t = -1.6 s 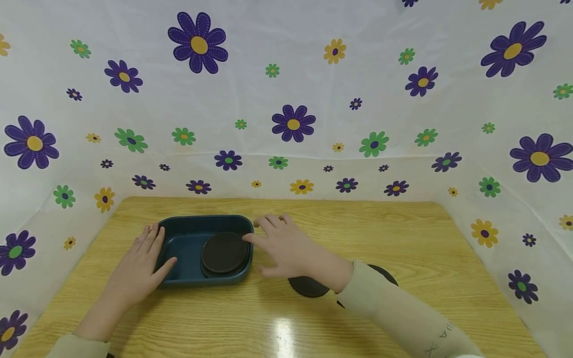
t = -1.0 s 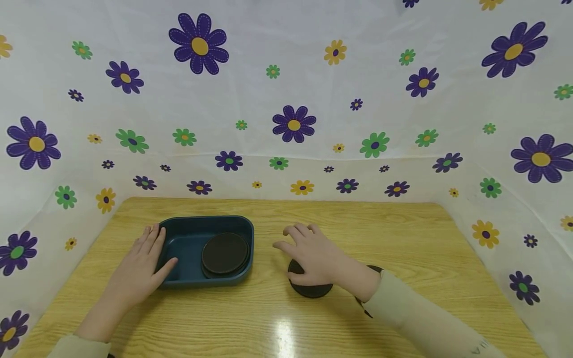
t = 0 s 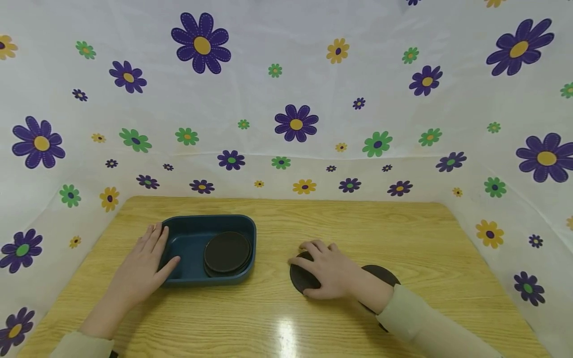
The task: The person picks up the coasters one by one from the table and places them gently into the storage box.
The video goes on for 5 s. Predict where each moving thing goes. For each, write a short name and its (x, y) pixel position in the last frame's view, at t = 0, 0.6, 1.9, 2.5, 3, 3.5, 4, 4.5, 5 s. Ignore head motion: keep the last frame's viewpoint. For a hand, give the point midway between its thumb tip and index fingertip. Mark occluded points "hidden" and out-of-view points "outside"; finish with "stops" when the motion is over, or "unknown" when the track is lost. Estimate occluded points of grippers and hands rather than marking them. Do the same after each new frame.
round black coaster: (312, 275) (311, 274) (294, 249) (264, 237) (246, 237) (229, 239) (220, 246) (221, 249) (225, 251)
right hand: (297, 272) (297, 275) (282, 252) (254, 241) (236, 240) (218, 242) (210, 249) (212, 251) (216, 249)

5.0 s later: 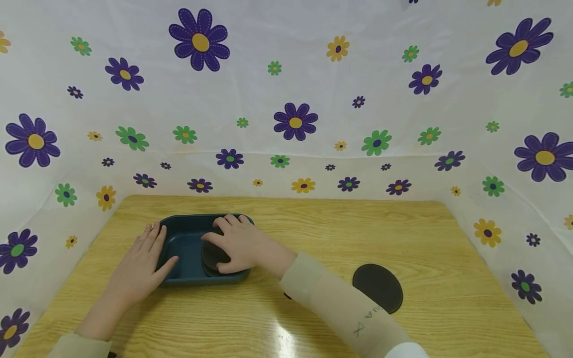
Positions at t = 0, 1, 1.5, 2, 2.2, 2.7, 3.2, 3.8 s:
right hand: (215, 249) (240, 246) (262, 246) (284, 253) (294, 258) (317, 266) (337, 272) (350, 280)

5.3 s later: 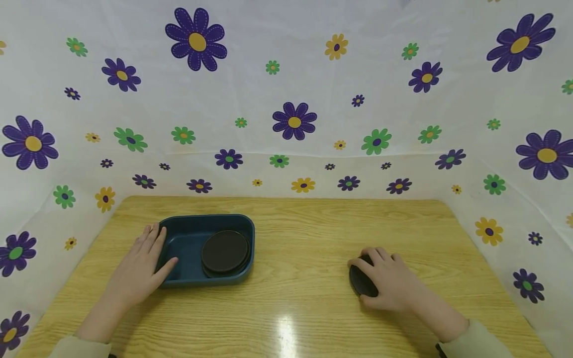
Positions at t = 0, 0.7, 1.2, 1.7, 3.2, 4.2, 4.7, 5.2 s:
round black coaster: (372, 278) (354, 259) (334, 245) (306, 232) (239, 235) (222, 246) stops
right hand: (353, 276) (337, 257) (318, 246) (292, 235) (227, 238) (212, 252) stops

